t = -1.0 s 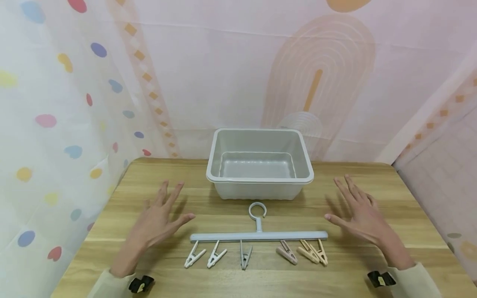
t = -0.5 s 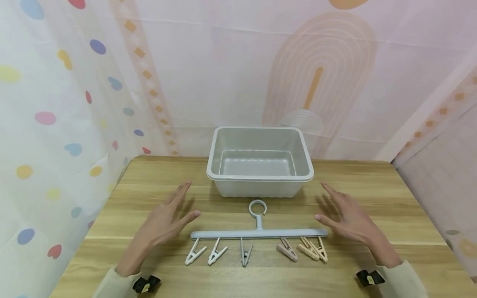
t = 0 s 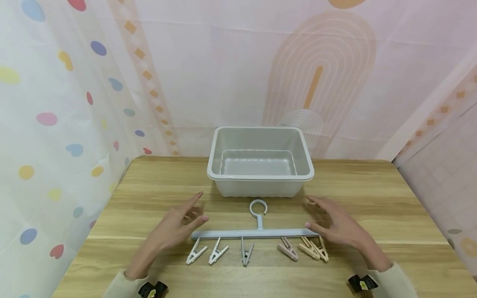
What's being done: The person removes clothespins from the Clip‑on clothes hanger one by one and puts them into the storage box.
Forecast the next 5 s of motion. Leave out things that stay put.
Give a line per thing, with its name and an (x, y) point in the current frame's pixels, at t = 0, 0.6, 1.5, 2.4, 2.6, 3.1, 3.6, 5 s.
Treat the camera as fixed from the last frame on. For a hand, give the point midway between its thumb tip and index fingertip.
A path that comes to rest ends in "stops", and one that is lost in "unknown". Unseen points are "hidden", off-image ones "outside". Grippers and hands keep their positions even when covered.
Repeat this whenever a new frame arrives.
pale blue clip hanger: (260, 233) (260, 233) (259, 234) (259, 223) (258, 221) (256, 215) (252, 207) (233, 190)
peach clothespin: (321, 251) (321, 251) (323, 256) hidden hidden hidden hidden (300, 192)
peach clothespin: (309, 249) (309, 249) (308, 254) (305, 238) (304, 235) (303, 227) (299, 219) (277, 197)
dusty pink clothespin: (288, 250) (288, 250) (288, 252) (286, 238) (285, 235) (284, 229) (273, 219) (257, 201)
left hand: (195, 203) (213, 224) (216, 236) (213, 226) (217, 222) (223, 218) (219, 212) (197, 197)
right hand: (295, 208) (281, 224) (281, 234) (284, 224) (283, 223) (284, 217) (286, 204) (288, 188)

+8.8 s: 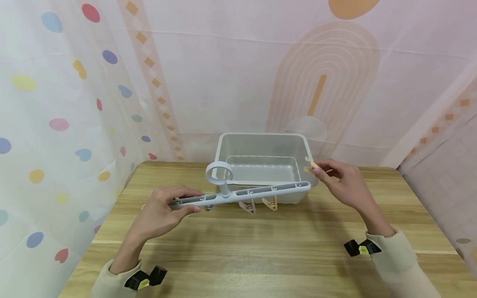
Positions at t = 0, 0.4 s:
peach clothespin: (312, 166) (308, 156)
right hand: (301, 167) (296, 158)

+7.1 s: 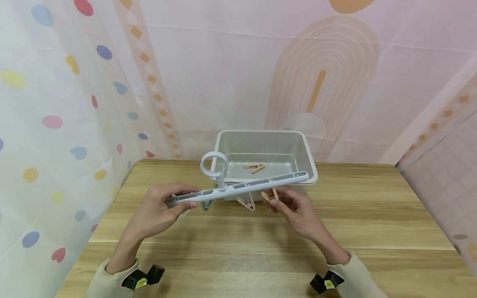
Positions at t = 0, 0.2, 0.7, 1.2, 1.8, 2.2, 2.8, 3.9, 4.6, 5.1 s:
peach clothespin: (271, 197) (274, 196) (281, 194) (282, 193) (281, 193) (285, 195) (292, 195) (309, 184) (308, 165) (306, 153)
right hand: (257, 195) (261, 195) (268, 192) (270, 188) (270, 189) (273, 191) (279, 194) (294, 183) (294, 166) (292, 155)

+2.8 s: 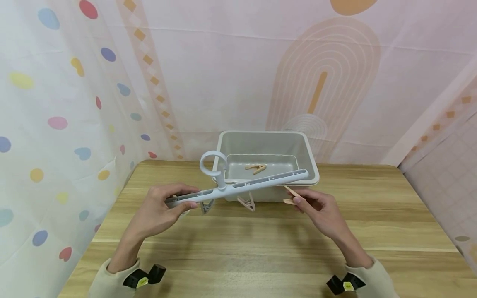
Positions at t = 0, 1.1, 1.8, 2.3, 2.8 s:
peach clothespin: (293, 196) (311, 185) (309, 166) (307, 154) (303, 143)
right hand: (281, 195) (295, 184) (295, 167) (293, 156) (289, 145)

